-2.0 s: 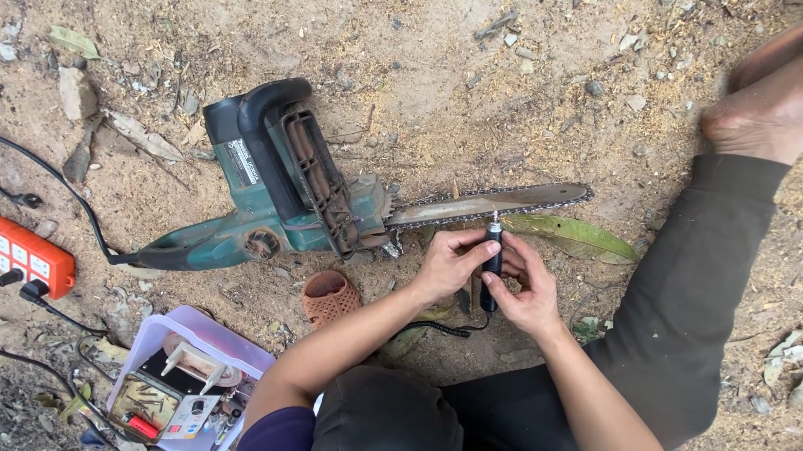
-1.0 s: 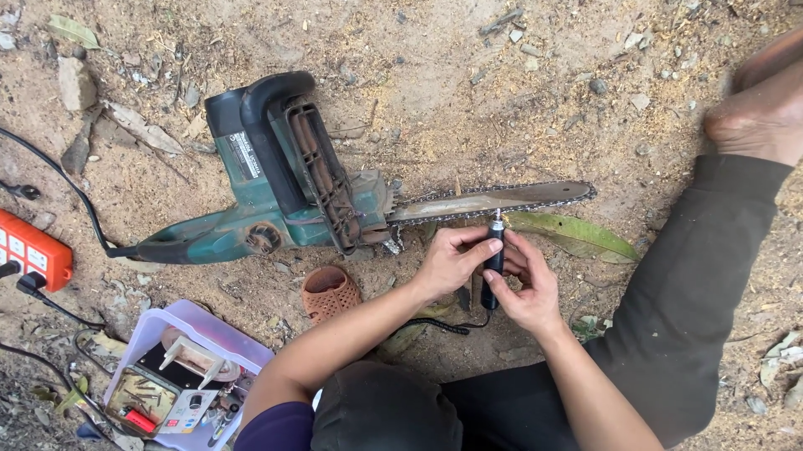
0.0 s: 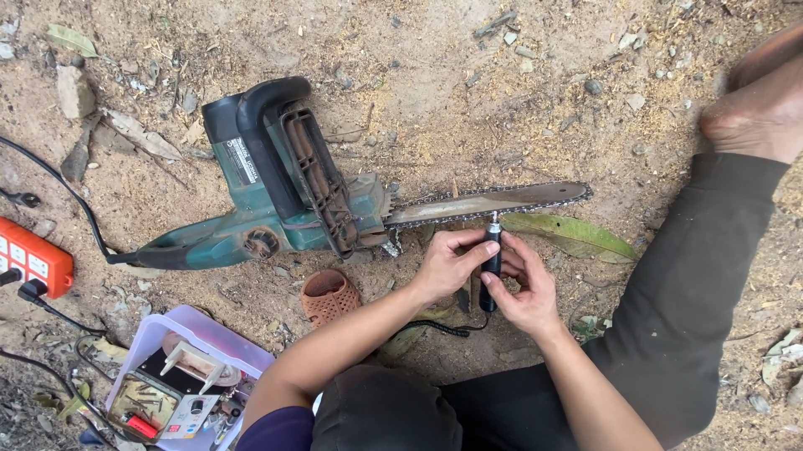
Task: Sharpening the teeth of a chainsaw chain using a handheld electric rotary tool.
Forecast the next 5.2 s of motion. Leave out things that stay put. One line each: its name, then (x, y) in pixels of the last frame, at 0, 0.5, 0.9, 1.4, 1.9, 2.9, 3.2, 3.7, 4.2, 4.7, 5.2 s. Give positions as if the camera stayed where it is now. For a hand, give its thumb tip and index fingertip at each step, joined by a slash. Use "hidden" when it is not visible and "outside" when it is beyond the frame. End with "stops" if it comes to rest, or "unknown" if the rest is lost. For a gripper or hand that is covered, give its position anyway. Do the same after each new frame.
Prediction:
black handheld rotary tool: (491, 266) (490, 266) (490, 265) (492, 264) (489, 265) (491, 266) (492, 263) (475, 306) (446, 274) (441, 270) (441, 269)
left hand: (499, 246)/(505, 237) (500, 248)/(505, 238) (499, 246)/(504, 237) (499, 244)/(505, 235) (497, 245)/(502, 235) (499, 245)/(504, 235) (500, 245)/(505, 236) (484, 290)/(490, 285) (450, 256)/(458, 249) (445, 250)/(453, 244) (447, 247)/(453, 239)
right hand: (491, 275)/(511, 232) (491, 275)/(511, 232) (491, 275)/(511, 232) (492, 273)/(511, 231) (490, 274)/(509, 230) (491, 274)/(510, 232) (493, 273)/(513, 231) (474, 313)/(495, 272) (447, 282)/(465, 240) (444, 278)/(460, 236) (445, 276)/(460, 234)

